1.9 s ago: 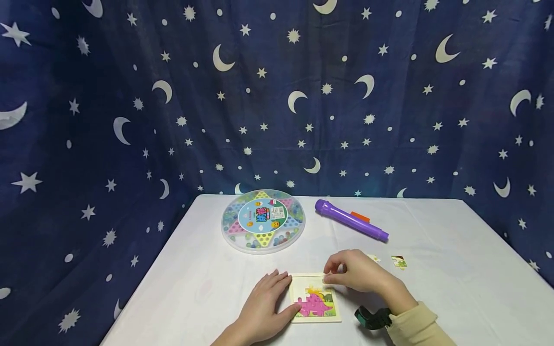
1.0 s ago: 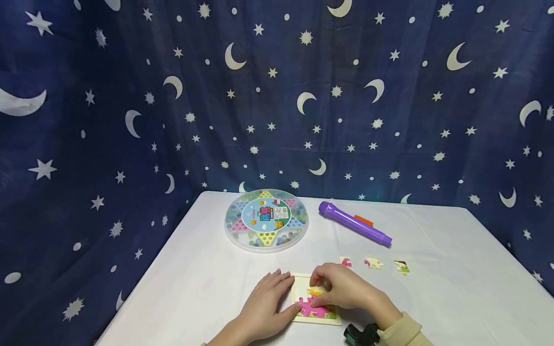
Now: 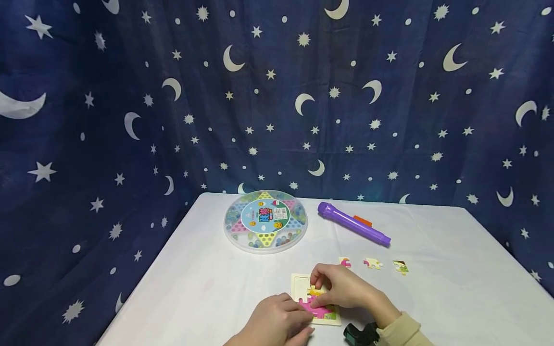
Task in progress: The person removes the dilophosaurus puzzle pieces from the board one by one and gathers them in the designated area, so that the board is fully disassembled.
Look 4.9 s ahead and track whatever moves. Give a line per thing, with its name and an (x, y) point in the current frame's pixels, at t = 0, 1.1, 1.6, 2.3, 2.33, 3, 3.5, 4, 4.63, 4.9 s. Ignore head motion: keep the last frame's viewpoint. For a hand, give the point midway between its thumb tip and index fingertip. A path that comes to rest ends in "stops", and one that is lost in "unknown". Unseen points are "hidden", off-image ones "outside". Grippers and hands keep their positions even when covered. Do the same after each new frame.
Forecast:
yellow and pink puzzle piece: (315, 296) (314, 295) (329, 289) (353, 277) (355, 277) (380, 287) stops
left hand: (314, 326) (314, 328) (314, 327) (303, 291) (303, 290) (304, 296) stops
right hand: (314, 297) (314, 292) (331, 281) (359, 275) (359, 275) (383, 285) (387, 284) (349, 284) (325, 297) (324, 299)

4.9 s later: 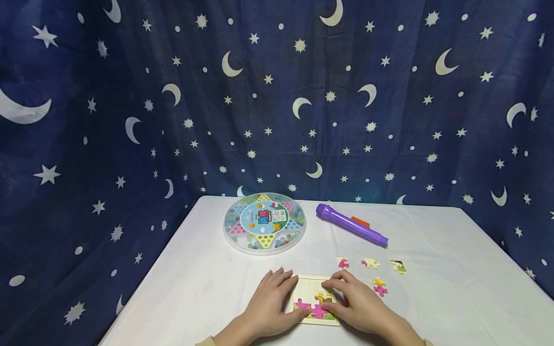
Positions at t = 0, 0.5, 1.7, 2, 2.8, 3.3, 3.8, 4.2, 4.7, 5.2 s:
square wooden puzzle board: (314, 299) (314, 299) (314, 299) (314, 299) (314, 299) (314, 299) (314, 299) (312, 299) (312, 295) (304, 275)
yellow and green puzzle piece: (324, 298) (323, 298) (324, 297) (324, 298) (328, 294) (368, 276) (398, 281) (407, 287) stops
pink and green corner puzzle piece: (301, 307) (301, 307) (301, 307) (301, 307) (301, 307) (301, 307) (301, 307) (300, 308) (299, 303) (293, 283)
mostly pink puzzle piece: (318, 312) (318, 312) (318, 312) (318, 312) (318, 312) (318, 312) (318, 312) (316, 310) (314, 306) (307, 284)
mostly green corner puzzle piece: (330, 316) (330, 316) (330, 316) (330, 316) (330, 316) (330, 316) (330, 316) (327, 312) (326, 309) (317, 284)
left hand: (306, 296) (306, 295) (306, 295) (306, 296) (306, 295) (305, 295) (305, 299) (302, 298) (300, 297) (293, 282)
right hand: (322, 298) (323, 302) (321, 300) (322, 302) (327, 300) (369, 277) (400, 277) (409, 282) (412, 287) unknown

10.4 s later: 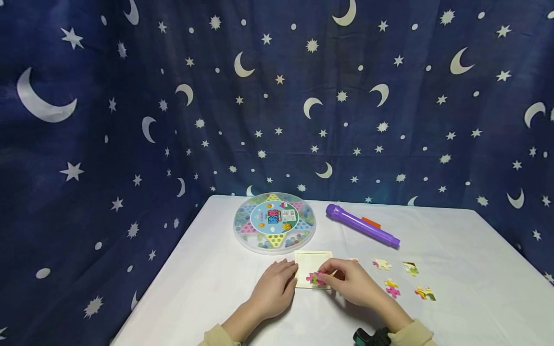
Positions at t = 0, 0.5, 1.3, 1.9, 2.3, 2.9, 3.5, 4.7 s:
pink and green corner puzzle piece: (315, 279) (352, 303) (365, 306) stops
right hand: (320, 278) (350, 297) (368, 303) (370, 303) (364, 291) (321, 276) (314, 277) (321, 274)

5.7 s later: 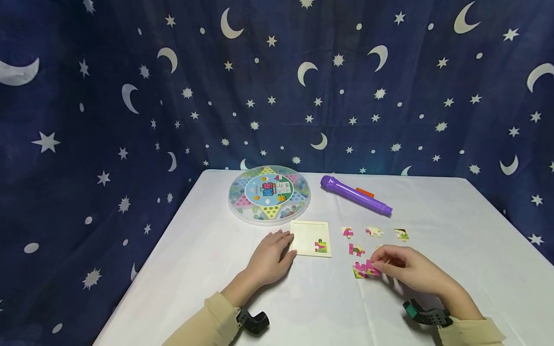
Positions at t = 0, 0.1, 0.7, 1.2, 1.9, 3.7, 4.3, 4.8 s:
mostly pink puzzle piece: (370, 268) (375, 269) (383, 270) (385, 271) hidden hidden hidden hidden
mostly green corner puzzle piece: (320, 247) (320, 247) (320, 247) (320, 247) (320, 247) (321, 247) (321, 246) (339, 241)
right hand: (376, 266) (380, 267) (388, 267) (386, 264) (349, 254) (322, 248) (323, 249) (343, 244)

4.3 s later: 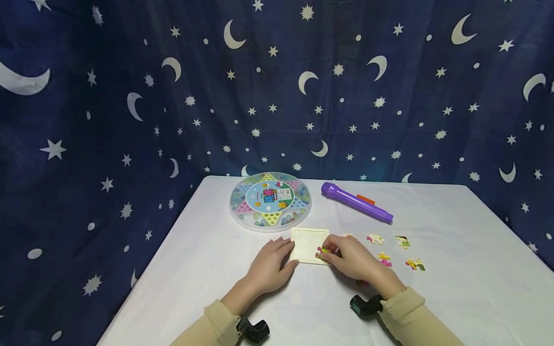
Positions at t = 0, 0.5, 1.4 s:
mostly green corner puzzle piece: (323, 252) (340, 246) hidden
right hand: (325, 255) (344, 250) unknown

